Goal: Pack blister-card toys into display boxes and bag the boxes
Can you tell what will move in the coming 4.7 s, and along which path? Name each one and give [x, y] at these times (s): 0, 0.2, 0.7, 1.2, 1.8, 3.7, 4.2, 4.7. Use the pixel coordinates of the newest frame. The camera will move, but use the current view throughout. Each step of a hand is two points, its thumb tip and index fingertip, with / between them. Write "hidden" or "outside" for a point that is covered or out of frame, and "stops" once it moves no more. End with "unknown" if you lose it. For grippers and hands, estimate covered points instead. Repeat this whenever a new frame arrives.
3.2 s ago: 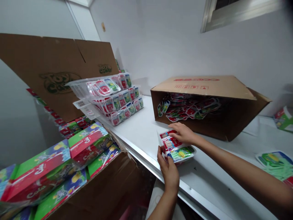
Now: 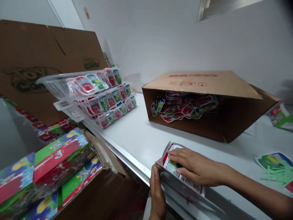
red and green Cola/Sprite display box: [181, 177] [182, 178] [184, 181] [186, 179] [187, 179] [180, 165] [187, 174] [185, 172]
Cola/Sprite blister card: [181, 166] [184, 170] [186, 175] [186, 169] [188, 169] hidden hidden hidden
left hand: [157, 169]/[161, 161] [156, 170]/[162, 161] [154, 165]/[162, 164] [163, 156]/[163, 153] [174, 165]/[191, 161] [184, 159]/[176, 149] [176, 149]/[173, 147] [177, 149]/[174, 147]
right hand: [179, 176]/[166, 161] [174, 178]/[163, 165] [176, 180]/[164, 164] [210, 154]/[207, 150] [200, 162]/[202, 158] unknown

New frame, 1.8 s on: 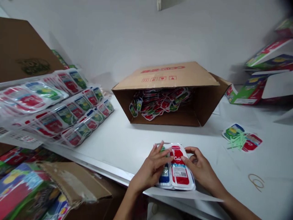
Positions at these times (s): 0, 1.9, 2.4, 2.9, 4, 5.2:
red and green Cola/Sprite display box: [174, 177] [171, 160] [179, 173] [178, 173] [180, 173] [178, 167]
left hand: [161, 167]/[175, 159] [169, 157]/[162, 148] [160, 150]/[158, 147] [160, 150]/[158, 147] [165, 145]/[164, 148] [166, 145]/[165, 149]

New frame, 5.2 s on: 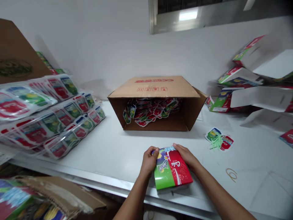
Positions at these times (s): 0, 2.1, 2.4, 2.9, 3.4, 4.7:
red and green Cola/Sprite display box: [172, 169] [182, 156] [184, 165] stops
clear plastic bag: hidden [242, 105] [255, 102] [247, 146] [198, 140] [194, 129]
left hand: [161, 148]/[160, 153] [189, 144]/[186, 152] [187, 137]/[175, 124] [208, 139]/[204, 147] [175, 133]/[182, 144] [144, 132]/[140, 130]
right hand: [174, 144]/[173, 149] [249, 99]/[247, 100] [257, 84]/[258, 91] [237, 95]/[230, 93] [230, 159]/[207, 143] [193, 127]/[184, 125]

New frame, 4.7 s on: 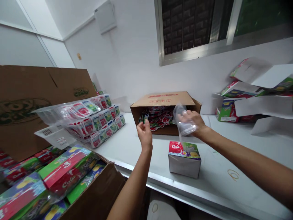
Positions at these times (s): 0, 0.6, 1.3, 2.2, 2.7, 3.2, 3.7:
clear plastic bag: [184, 122] [180, 123] [181, 126] [188, 138] [190, 143] [188, 143] [181, 141]
left hand: [150, 119]/[149, 121] [179, 124]/[174, 113] [170, 129]/[167, 122] [171, 162]/[164, 145] [177, 158]/[161, 142] [179, 159]/[170, 145] [179, 160]/[171, 142]
right hand: [182, 120]/[178, 120] [181, 116]/[181, 117] [191, 132]/[189, 132] [208, 160]/[203, 158] [210, 153]/[206, 155] unknown

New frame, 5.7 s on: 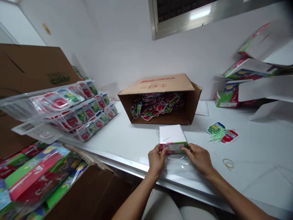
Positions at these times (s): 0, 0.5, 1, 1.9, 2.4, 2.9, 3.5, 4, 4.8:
red and green Cola/Sprite display box: [173, 139] [174, 141] [174, 142] [174, 142] [174, 142] [174, 142] [174, 139] [175, 143] [178, 147]
clear plastic bag: [175, 153] [176, 157] [174, 160] [175, 160] [175, 155] [176, 153] [174, 149] [177, 151] [178, 150]
left hand: [166, 148]/[165, 147] [168, 151]/[163, 144] [159, 171]/[158, 177] [162, 169]/[159, 178] [159, 165]/[159, 176] [154, 163]/[171, 163] [164, 164]/[173, 162] [169, 166]/[173, 160] [163, 156]/[164, 151]
right hand: [183, 148]/[187, 151] [183, 150]/[188, 152] [186, 172]/[186, 169] [159, 185]/[160, 189] unknown

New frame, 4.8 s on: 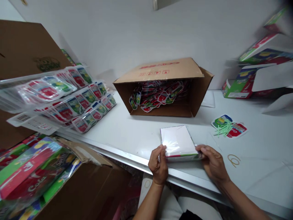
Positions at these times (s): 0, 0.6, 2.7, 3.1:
red and green Cola/Sprite display box: [179, 143] [180, 142] outside [21, 219]
clear plastic bag: [179, 146] [180, 145] outside [24, 217]
right hand: [201, 149]/[204, 157] [203, 146]/[200, 146] [106, 160]/[105, 155] [96, 169]/[101, 162]

